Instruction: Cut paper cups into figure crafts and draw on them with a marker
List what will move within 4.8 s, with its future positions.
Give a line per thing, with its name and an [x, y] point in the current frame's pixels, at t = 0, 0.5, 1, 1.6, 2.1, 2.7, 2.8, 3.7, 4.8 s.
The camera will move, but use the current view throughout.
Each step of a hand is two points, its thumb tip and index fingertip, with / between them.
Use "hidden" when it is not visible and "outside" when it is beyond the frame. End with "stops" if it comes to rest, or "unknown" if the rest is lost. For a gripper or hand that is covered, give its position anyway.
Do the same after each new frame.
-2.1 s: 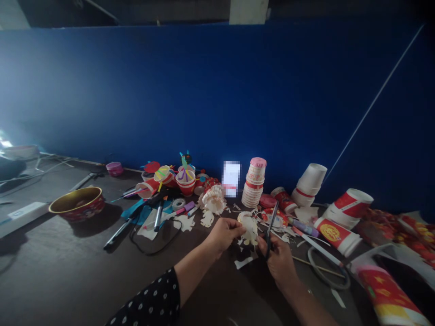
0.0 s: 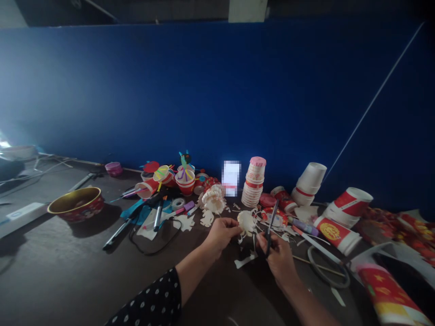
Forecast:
black-handled scissors: [268, 231] [269, 231] [269, 231] [269, 232] [267, 231] [265, 232] [263, 234] [257, 242] [258, 241]
left hand: [246, 228]/[241, 230] [250, 234]/[246, 239] [249, 233]/[247, 235] [251, 232]/[246, 239] [249, 230]/[247, 238] [251, 230]/[247, 234] [250, 227]/[246, 231] [247, 220]/[243, 226] [250, 220]/[245, 228]
right hand: [256, 236]/[255, 238] [256, 236]/[256, 235] [255, 237]/[255, 238] [255, 237]/[255, 240] [255, 237]/[253, 239] [253, 239]/[253, 244] [252, 239]/[255, 247] [252, 248]/[251, 259] [256, 246]/[258, 262]

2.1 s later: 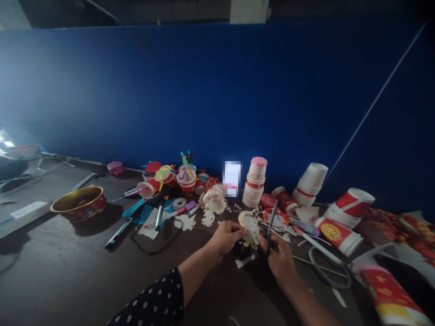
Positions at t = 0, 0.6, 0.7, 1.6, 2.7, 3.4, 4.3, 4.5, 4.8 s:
black-handled scissors: [268, 232] [266, 233] [264, 234] [258, 243] [259, 241] hidden [258, 242] stops
left hand: [250, 231]/[248, 238] [252, 230]/[248, 234] [251, 227]/[247, 232] [249, 220]/[244, 226] stops
right hand: [256, 238]/[254, 239] [254, 239]/[254, 244] [253, 239]/[256, 247] [253, 248]/[252, 260] [257, 246]/[259, 262] unknown

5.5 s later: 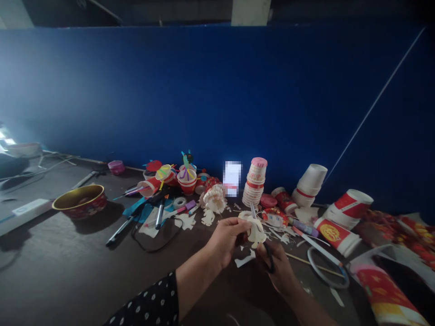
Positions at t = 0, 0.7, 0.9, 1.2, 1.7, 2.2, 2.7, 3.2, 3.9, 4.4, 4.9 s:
white paper cup cutout figure: [254, 228] [249, 228] [249, 228] [250, 228] [250, 227] [248, 227] [250, 228] [253, 228] [253, 228] [245, 228] [238, 227]
left hand: [253, 222]/[247, 228] [250, 221]/[245, 226] [250, 221]/[244, 226] [250, 221]/[245, 227] [250, 220]/[245, 226] [249, 219]/[243, 225] [250, 220]/[245, 226] [253, 222]/[248, 227] [252, 223]/[247, 227] [247, 220]/[243, 223] [243, 219]/[239, 221]

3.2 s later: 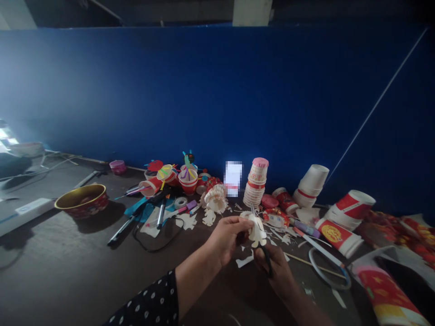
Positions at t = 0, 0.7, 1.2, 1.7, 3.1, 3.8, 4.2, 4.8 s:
black-handled scissors: [260, 241] [261, 240] [258, 239] [256, 240] [268, 234] [269, 234] [272, 230] [267, 232]
white paper cup cutout figure: [255, 228] [255, 228] [247, 228] [239, 227] [248, 228] stops
left hand: [255, 222]/[249, 227] [254, 223]/[248, 228] [248, 221]/[244, 223] [244, 220]/[240, 221] [249, 230]/[244, 231] [249, 224]/[248, 234] [249, 231]/[245, 233] [250, 228]/[246, 233]
right hand: [256, 249]/[259, 263] [257, 249]/[261, 263] [257, 249]/[259, 262] [254, 250]/[259, 263] [255, 237]/[255, 242] [254, 237]/[253, 237] [262, 233]/[261, 244] [253, 238]/[253, 241]

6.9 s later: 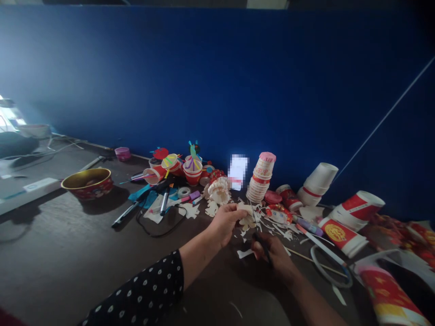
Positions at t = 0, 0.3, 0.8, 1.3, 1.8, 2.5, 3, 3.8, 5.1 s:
white paper cup cutout figure: [247, 217] [249, 218] [250, 218] [248, 217] [247, 218] [246, 217] [245, 217] [241, 217] [231, 215]
left hand: [250, 212]/[247, 213] [252, 213]/[249, 215] [253, 212]/[250, 213] [251, 212]/[250, 212] [251, 212]/[246, 211] [249, 213]/[244, 211] [249, 213]/[243, 211] [245, 214]/[242, 213] [237, 212]/[240, 215]
right hand: [253, 242]/[257, 254] [256, 240]/[258, 255] [257, 239]/[259, 253] [256, 240]/[260, 254] [256, 241]/[261, 254] [256, 242]/[261, 256] [255, 243]/[259, 258] [255, 245]/[261, 260] [251, 249]/[257, 263]

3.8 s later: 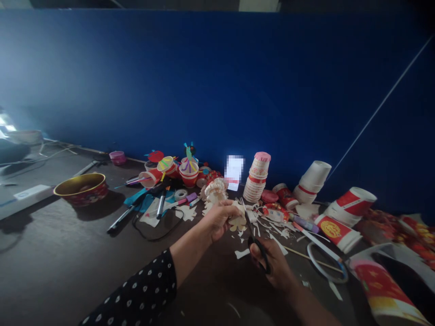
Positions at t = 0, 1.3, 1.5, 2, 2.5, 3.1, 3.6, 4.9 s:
white paper cup cutout figure: [237, 217] [227, 215] [229, 216] [237, 220] [241, 223] [236, 224] [232, 223] [251, 214]
left hand: [241, 214]/[238, 214] [233, 212]/[236, 215] [235, 213]/[237, 213] [248, 213]/[242, 214] [251, 217]/[245, 217] [248, 218]/[242, 217] [244, 219]/[241, 218] [246, 210]/[240, 208]

